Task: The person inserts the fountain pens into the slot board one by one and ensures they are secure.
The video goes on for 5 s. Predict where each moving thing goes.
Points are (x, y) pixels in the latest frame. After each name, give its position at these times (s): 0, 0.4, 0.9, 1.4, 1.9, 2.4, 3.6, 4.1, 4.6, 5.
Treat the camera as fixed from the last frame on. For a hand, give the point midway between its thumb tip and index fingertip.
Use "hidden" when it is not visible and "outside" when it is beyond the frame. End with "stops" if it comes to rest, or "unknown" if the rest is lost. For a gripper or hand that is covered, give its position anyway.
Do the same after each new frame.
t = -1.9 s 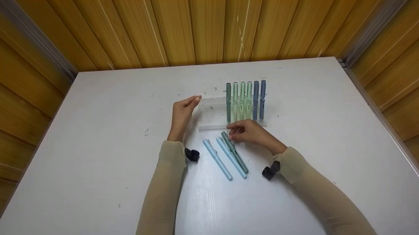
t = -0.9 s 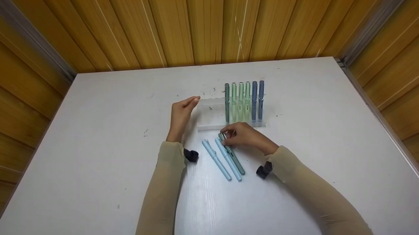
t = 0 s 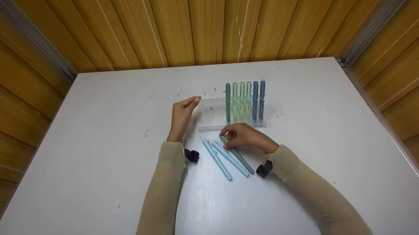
dark green fountain pen: (237, 155) (239, 152) (237, 146) (233, 137) (231, 125) (228, 113) (226, 104) stops
right hand: (225, 144) (227, 141) (228, 134) (227, 124) (228, 111) (228, 100) (230, 91) (227, 94) stops

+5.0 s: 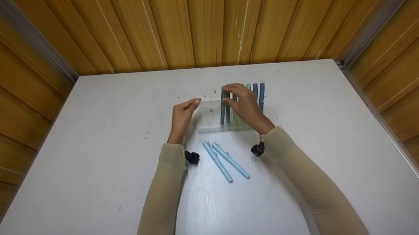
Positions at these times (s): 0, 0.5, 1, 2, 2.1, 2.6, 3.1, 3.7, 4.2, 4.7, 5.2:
right hand: (226, 96) (223, 95) (222, 94) (224, 92) (224, 92) (225, 103) (224, 123) (224, 142) (222, 148) (220, 150) (218, 153)

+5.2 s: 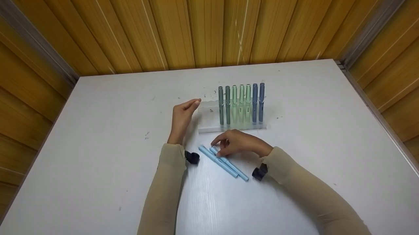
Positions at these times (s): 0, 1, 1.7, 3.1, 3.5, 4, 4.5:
light blue fountain pen: (229, 164) (231, 163) (233, 158) (225, 133) (223, 125) (219, 117) (217, 108)
right hand: (218, 154) (218, 155) (220, 149) (218, 119) (219, 110) (218, 101) (219, 95)

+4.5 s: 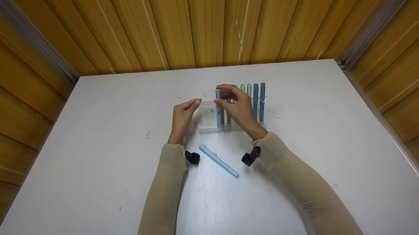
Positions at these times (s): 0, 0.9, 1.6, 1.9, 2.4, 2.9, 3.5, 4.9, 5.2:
right hand: (220, 95) (218, 97) (216, 100) (216, 99) (216, 97) (216, 95) (216, 94) (216, 123) (215, 138)

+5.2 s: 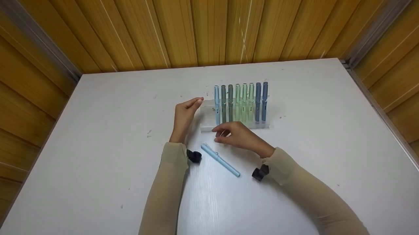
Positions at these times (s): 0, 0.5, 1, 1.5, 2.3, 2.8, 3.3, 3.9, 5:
light blue fountain pen: (221, 160) (221, 160) (220, 160) (222, 162) (224, 164) (225, 162) (227, 157) (226, 152) (220, 129)
right hand: (217, 137) (215, 148) (212, 149) (212, 151) (211, 155) (213, 154) (212, 152) (212, 144) (212, 117)

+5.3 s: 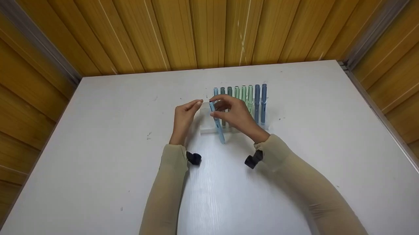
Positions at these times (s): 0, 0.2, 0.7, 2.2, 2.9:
light blue fountain pen: (217, 122) (216, 118) (214, 109) stops
right hand: (214, 109) (214, 105) (216, 97) (212, 99) (211, 98)

